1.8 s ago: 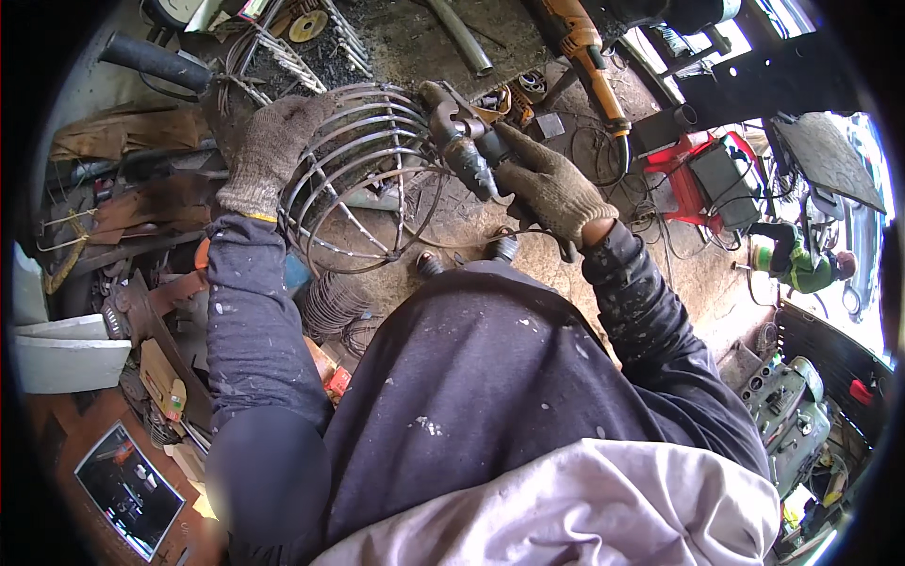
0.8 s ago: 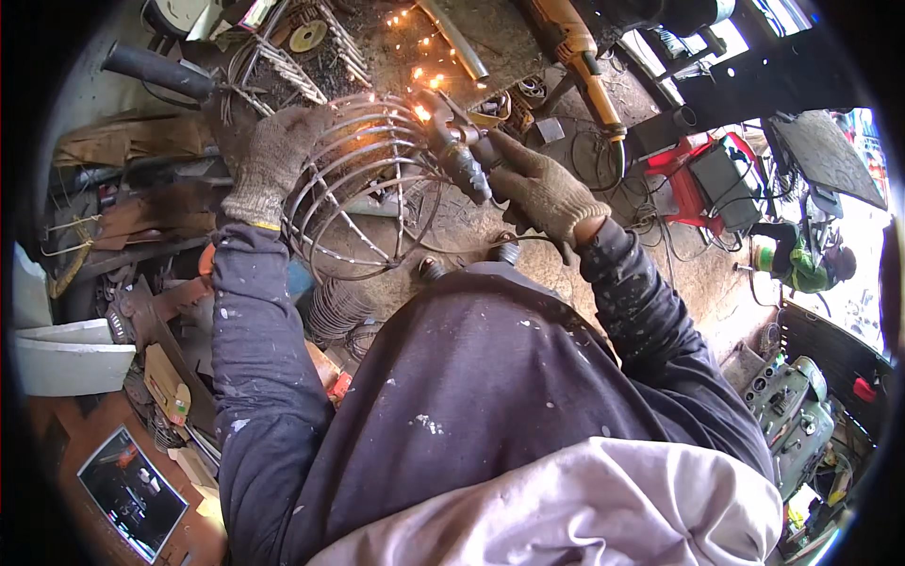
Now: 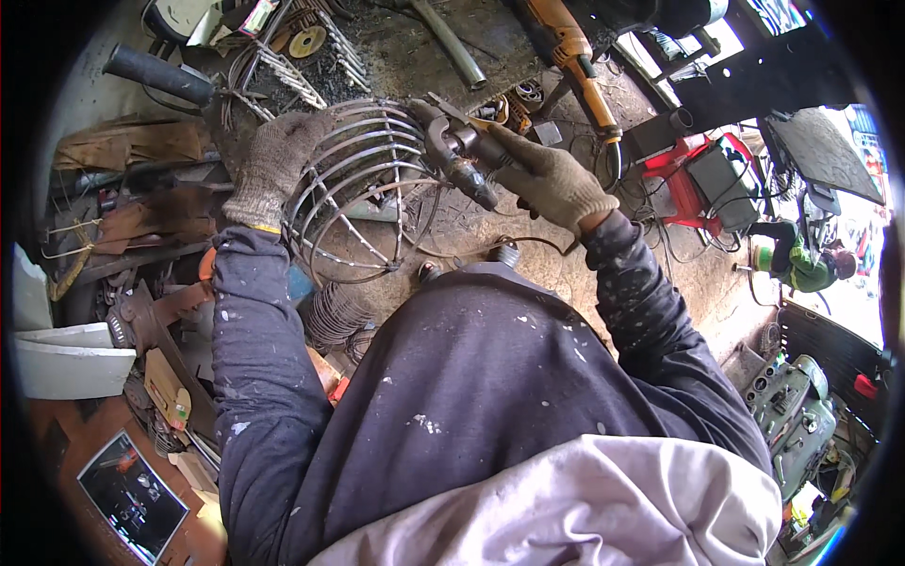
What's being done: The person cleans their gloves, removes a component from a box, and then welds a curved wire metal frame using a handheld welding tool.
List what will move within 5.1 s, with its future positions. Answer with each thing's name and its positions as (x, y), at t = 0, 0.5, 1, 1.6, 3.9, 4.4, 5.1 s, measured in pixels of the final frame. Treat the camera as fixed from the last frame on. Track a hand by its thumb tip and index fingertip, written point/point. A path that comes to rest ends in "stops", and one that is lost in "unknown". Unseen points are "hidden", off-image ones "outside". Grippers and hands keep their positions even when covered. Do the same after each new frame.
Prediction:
welding electrode holder: (461, 156) (480, 148) (473, 152) (471, 149) (479, 159) (475, 155) (468, 156)
right hand: (501, 174)/(496, 123) (514, 167)/(505, 136) (503, 170)/(495, 137) stops

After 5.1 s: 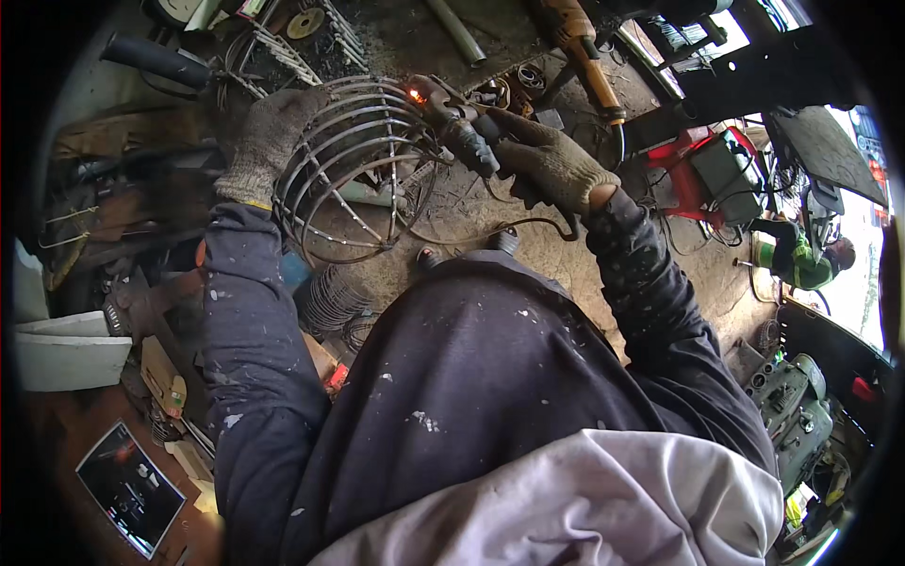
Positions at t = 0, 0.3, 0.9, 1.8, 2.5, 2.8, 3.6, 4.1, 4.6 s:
welding electrode holder: (465, 136) (465, 135) (482, 106) (578, 113) (665, 251) (717, 270) (761, 280) (762, 265) (761, 258)
curved wire metal frame: (355, 164) (354, 163) (350, 162) (356, 86) stops
left hand: (319, 95)/(318, 100) (318, 93)/(314, 99) (317, 91)/(316, 101) (290, 57)/(255, 58) (623, 311)/(628, 299) (668, 305)/(685, 258) (731, 319)/(724, 303) (754, 293)/(732, 292) (747, 299)/(741, 299)
right hand: (501, 149)/(493, 117) (501, 147)/(493, 115) (517, 130)/(507, 100) (617, 127)/(571, 130) (629, 293)/(639, 243) (690, 297)/(693, 258) (762, 311)/(754, 280) (755, 290)/(751, 263) (749, 285)/(747, 267)

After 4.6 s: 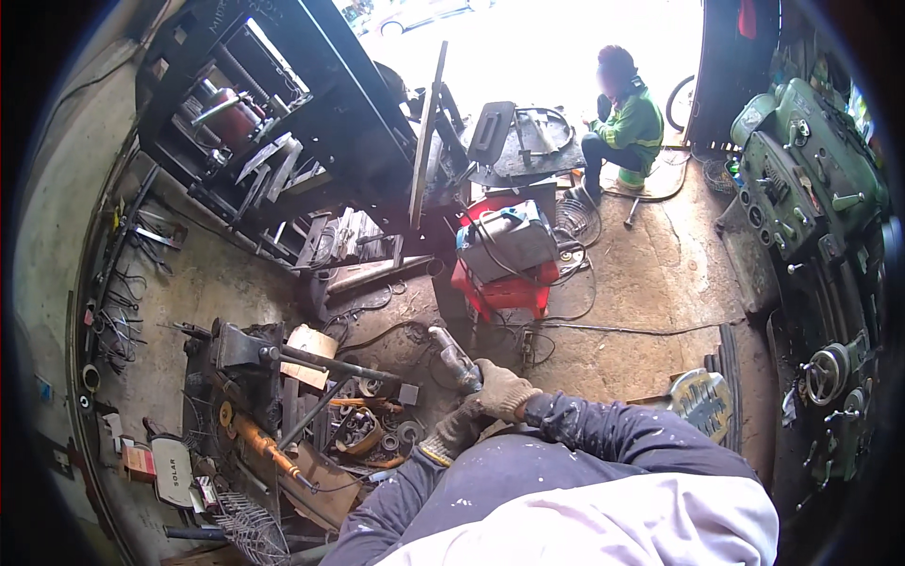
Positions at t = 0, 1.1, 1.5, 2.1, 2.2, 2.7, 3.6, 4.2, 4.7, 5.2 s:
welding electrode holder: (458, 364) (470, 377) (478, 378) (456, 363) (458, 345) (421, 317) (395, 308) (375, 307) (378, 303) (373, 292)
left hand: (487, 404)/(504, 396) (452, 369)/(450, 355) (469, 412)/(483, 394) (443, 405)/(440, 395) (426, 394)/(418, 382) (226, 353)/(222, 345) (106, 333)/(107, 318) (111, 310)/(114, 310) (115, 302)/(117, 303) (127, 294)/(130, 291)
right hand: (465, 402)/(480, 369) (482, 420)/(490, 386) (472, 421)/(484, 375) (463, 400)/(466, 373) (457, 384)/(458, 362) (423, 344)/(422, 330) (390, 333)/(408, 309) (363, 331)/(395, 314) (365, 329)/(398, 311) (368, 320)/(387, 292)

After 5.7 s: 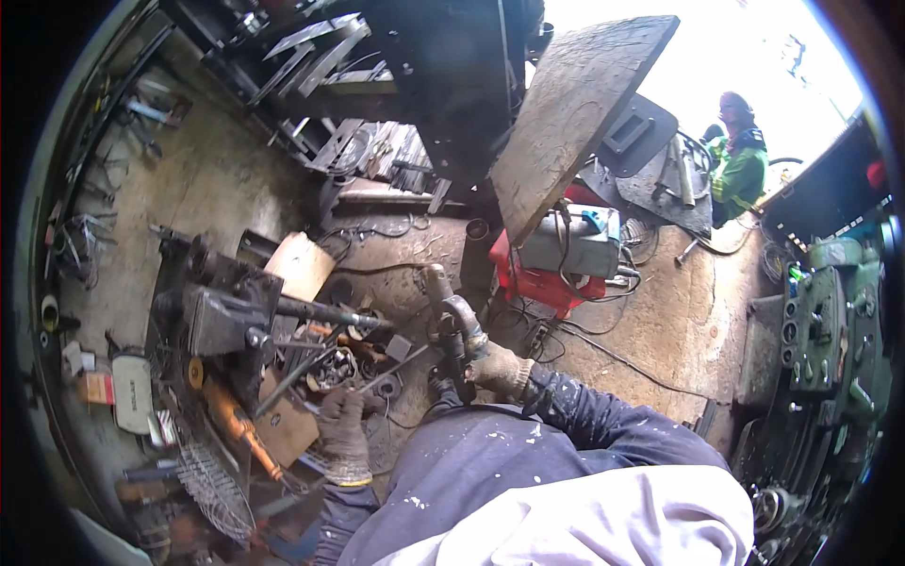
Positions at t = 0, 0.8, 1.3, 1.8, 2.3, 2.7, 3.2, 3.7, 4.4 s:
welding electrode holder: (455, 323) (399, 449) (423, 521) (419, 511) (401, 516) (387, 522) (369, 527) (340, 504) (325, 518)
long welding electrode rod: (385, 375) hidden hidden (336, 543) (323, 551) (317, 552) (308, 557) (287, 538) (244, 474)
left hand: (354, 392)/(366, 400) (393, 504)/(374, 485) (351, 557)/(345, 542) (340, 550)/(331, 535) (328, 556)/(317, 546) (328, 561)/(313, 546) (314, 561)/(304, 551) (292, 542)/(283, 531) (227, 536)/(203, 521)
right hand: (462, 376)/(440, 315) (433, 500)/(405, 446) (448, 557)/(425, 531) (450, 553)/(426, 523) (436, 552)/(412, 525) (424, 560)/(403, 530) outside/(386, 534) (375, 546)/(355, 510) (337, 558)/(336, 508)

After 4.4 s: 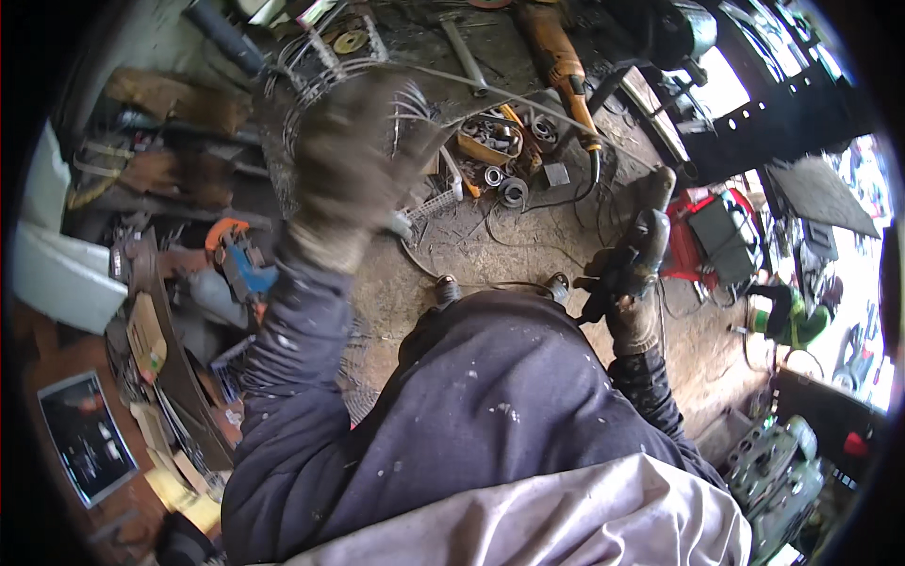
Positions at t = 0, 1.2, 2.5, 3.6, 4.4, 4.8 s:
welding electrode holder: (646, 238) (655, 228) (650, 238) (635, 221) (629, 215) (626, 210)
curved wire metal frame: (353, 120) (360, 170) (392, 158) stops
long welding electrode rod: (526, 102) (577, 118) (572, 125) (547, 121) (540, 118) (535, 118)
left hand: (448, 130)/(412, 68) (331, 101)/(325, 121) (369, 86)/(348, 102) (365, 83)/(346, 106) (370, 83)/(348, 103) (363, 85)/(345, 102)
right hand: (618, 299)/(619, 239) (636, 271)/(642, 230) (620, 280)/(650, 233) (603, 273)/(640, 213) (600, 268)/(634, 210) (594, 265)/(632, 207)

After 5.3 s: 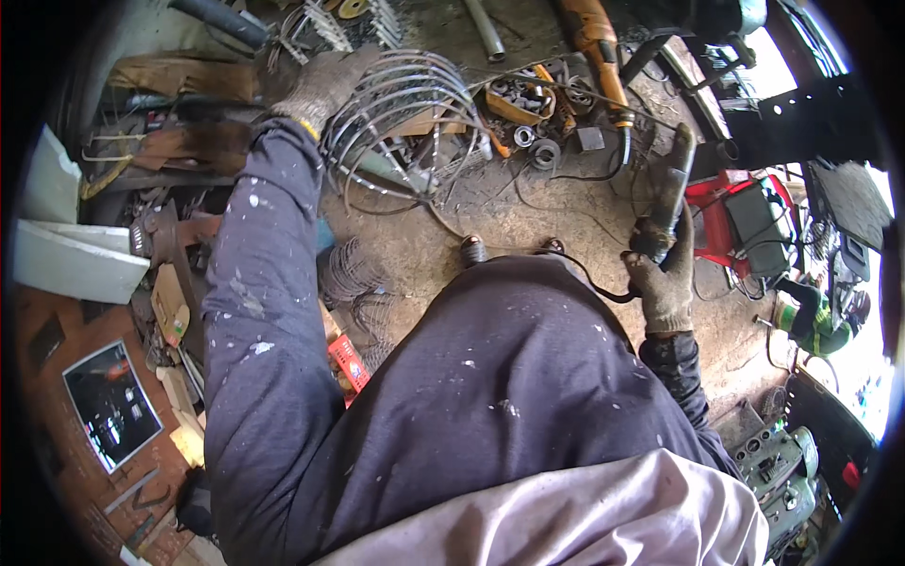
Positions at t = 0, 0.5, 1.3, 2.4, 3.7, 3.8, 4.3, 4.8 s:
welding electrode holder: (666, 202) (664, 197) (657, 190) (657, 186) (654, 186) (656, 187) (672, 178) (675, 180)
long welding electrode rod: (574, 89) (573, 87) (565, 85) (560, 87) (557, 86) (557, 86) (566, 83) (582, 69)
right hand: (629, 257)/(668, 198) (624, 252)/(669, 193) (620, 248)/(666, 189) (632, 239)/(663, 184) (624, 245)/(664, 184) (624, 248)/(667, 186) (657, 223)/(665, 176) (635, 241)/(683, 177)

